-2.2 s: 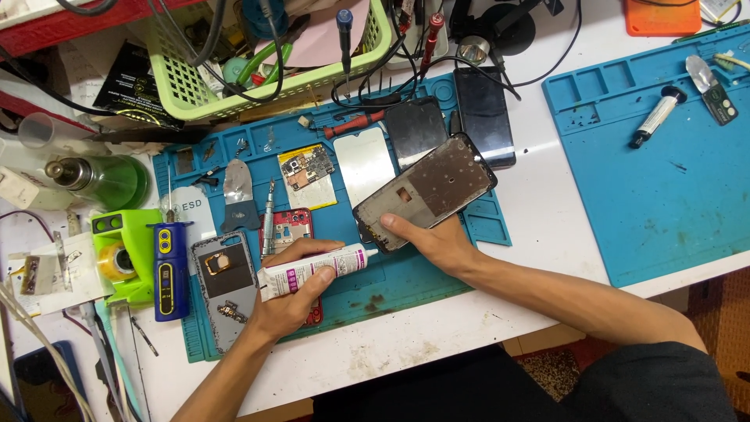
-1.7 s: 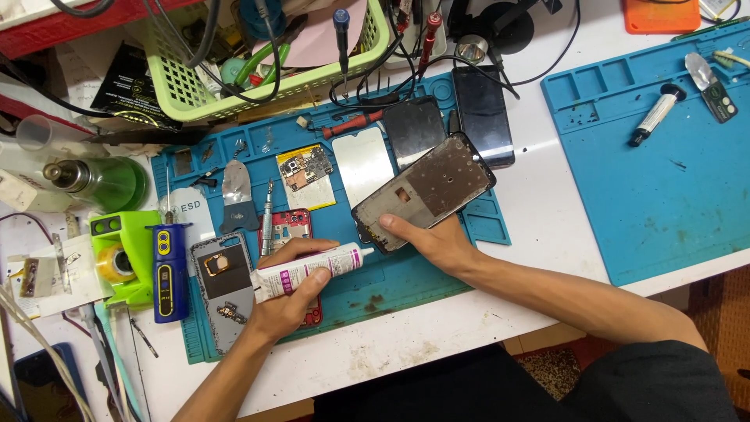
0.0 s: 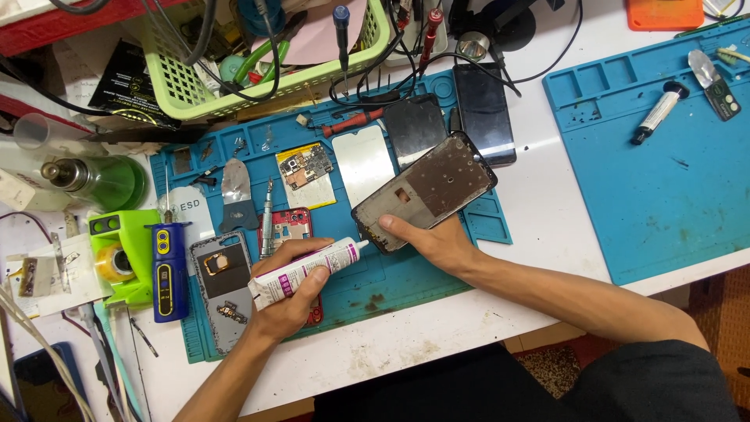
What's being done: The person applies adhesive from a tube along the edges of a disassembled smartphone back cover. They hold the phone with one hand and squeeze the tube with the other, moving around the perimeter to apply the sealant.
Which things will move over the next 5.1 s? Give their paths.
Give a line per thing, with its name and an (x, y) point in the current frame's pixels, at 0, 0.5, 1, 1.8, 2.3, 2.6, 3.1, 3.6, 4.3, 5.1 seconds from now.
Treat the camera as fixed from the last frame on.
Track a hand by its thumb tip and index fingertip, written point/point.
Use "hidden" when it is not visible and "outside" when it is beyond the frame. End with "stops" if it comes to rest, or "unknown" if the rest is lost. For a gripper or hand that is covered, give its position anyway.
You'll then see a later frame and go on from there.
white and magenta adhesive tube: (305, 271) (303, 269) (304, 269) (296, 265) (299, 266) (293, 264) (292, 264) (301, 268) (312, 275) (290, 261)
left hand: (323, 267)/(329, 245) (321, 263)/(328, 243) (323, 265)/(329, 245) (313, 261)/(319, 239) (317, 262)/(322, 240) (311, 258)/(317, 234) (309, 255)/(314, 233) (317, 263)/(324, 239) (331, 273)/(341, 247) (308, 257)/(316, 234)

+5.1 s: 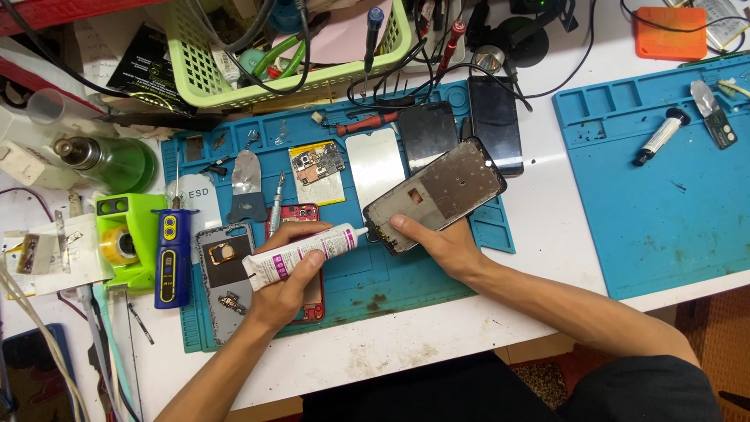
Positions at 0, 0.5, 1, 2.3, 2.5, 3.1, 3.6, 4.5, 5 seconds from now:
white and magenta adhesive tube: (301, 254) (298, 249) (281, 241) (272, 261) (267, 260) (281, 259) (291, 267) (279, 264) (285, 263)
gray phone frame with black rim: (434, 195) (434, 196) (431, 197) (368, 230) (356, 220) (361, 215) (368, 220) (353, 240) (355, 237)
left hand: (319, 251)/(327, 229) (314, 245)/(320, 222) (294, 239)/(310, 214) (266, 262)/(305, 244) (261, 264)/(298, 244) (278, 264)/(313, 246) (288, 271)/(323, 256) (280, 271)/(315, 249) (286, 271)/(321, 253)
right hand: (386, 223)/(401, 204) (387, 224)/(402, 204) (391, 220)/(402, 198) (490, 256)/(374, 180) (476, 203)/(369, 181) (378, 238)/(383, 161) (373, 254)/(412, 150) (366, 305)/(381, 180) (377, 286)/(362, 201)

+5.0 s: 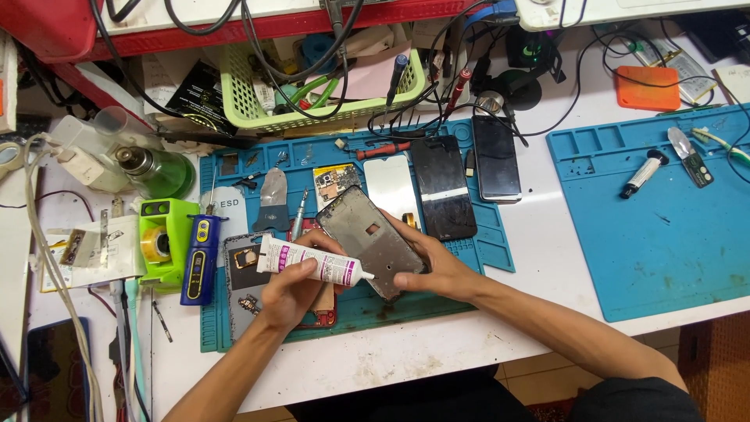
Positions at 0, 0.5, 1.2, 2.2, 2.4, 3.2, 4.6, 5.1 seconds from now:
white and magenta adhesive tube: (309, 261) (306, 261) (282, 239) (296, 246) (296, 247) (292, 247) (286, 246) (286, 246)
gray phone frame with black rim: (371, 241) (392, 258) (404, 243) stops
left hand: (311, 266)/(340, 255) (308, 264)/(336, 254) (283, 230)/(307, 223) (303, 235)/(319, 227) (303, 235)/(319, 227) (298, 235)/(315, 225) (289, 233)/(305, 224) (288, 234)/(305, 225)
right hand: (391, 285)/(379, 213) (426, 225)/(383, 217) (431, 212)/(372, 244) (431, 211)/(372, 238) (438, 208)/(373, 238) (447, 204)/(373, 231) (441, 211)/(371, 239) (441, 212)/(370, 237)

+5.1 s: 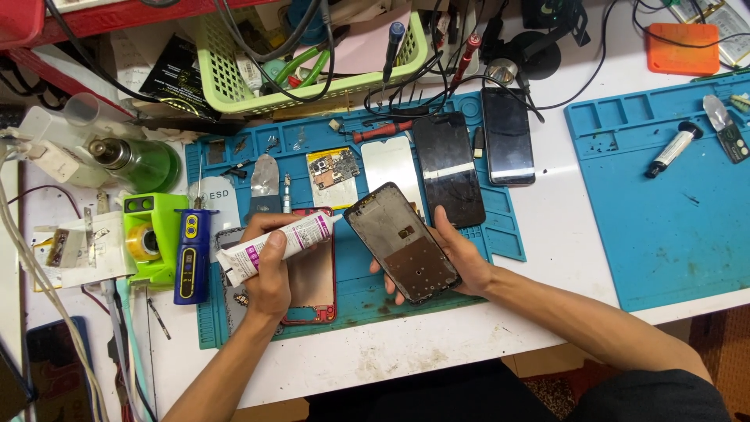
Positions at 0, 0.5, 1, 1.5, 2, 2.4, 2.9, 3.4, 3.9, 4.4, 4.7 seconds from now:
white and magenta adhesive tube: (275, 246) (271, 250) (271, 243) (284, 222) (283, 226) (278, 235) (275, 238) stops
left hand: (277, 235)/(296, 222) (268, 238)/(295, 226) (273, 234)/(301, 218) (282, 212)/(306, 210) (277, 211)/(307, 217) (302, 235)/(303, 206) (288, 233)/(303, 223) (290, 237)/(302, 225) stops
right hand: (444, 207)/(367, 233) (441, 206)/(368, 232) (429, 199)/(358, 241) (415, 192)/(353, 233) (411, 195)/(350, 242) (414, 193)/(348, 234) stops

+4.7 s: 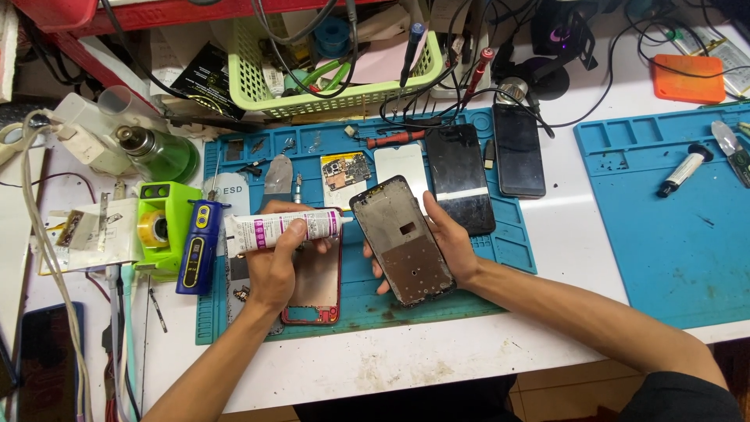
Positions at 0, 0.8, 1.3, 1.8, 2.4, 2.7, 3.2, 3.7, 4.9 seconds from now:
white and magenta adhesive tube: (285, 229) (287, 230) (291, 233) (290, 233) (289, 230) (288, 231) (294, 240) (301, 244) (298, 245)
left hand: (302, 223)/(313, 215) (305, 225)/(316, 217) (309, 230)/(320, 221) (309, 230)/(321, 222) (305, 225)/(317, 217) (306, 226)/(318, 218) (313, 236)/(324, 229) (322, 240)/(330, 234) (320, 242)/(328, 231)

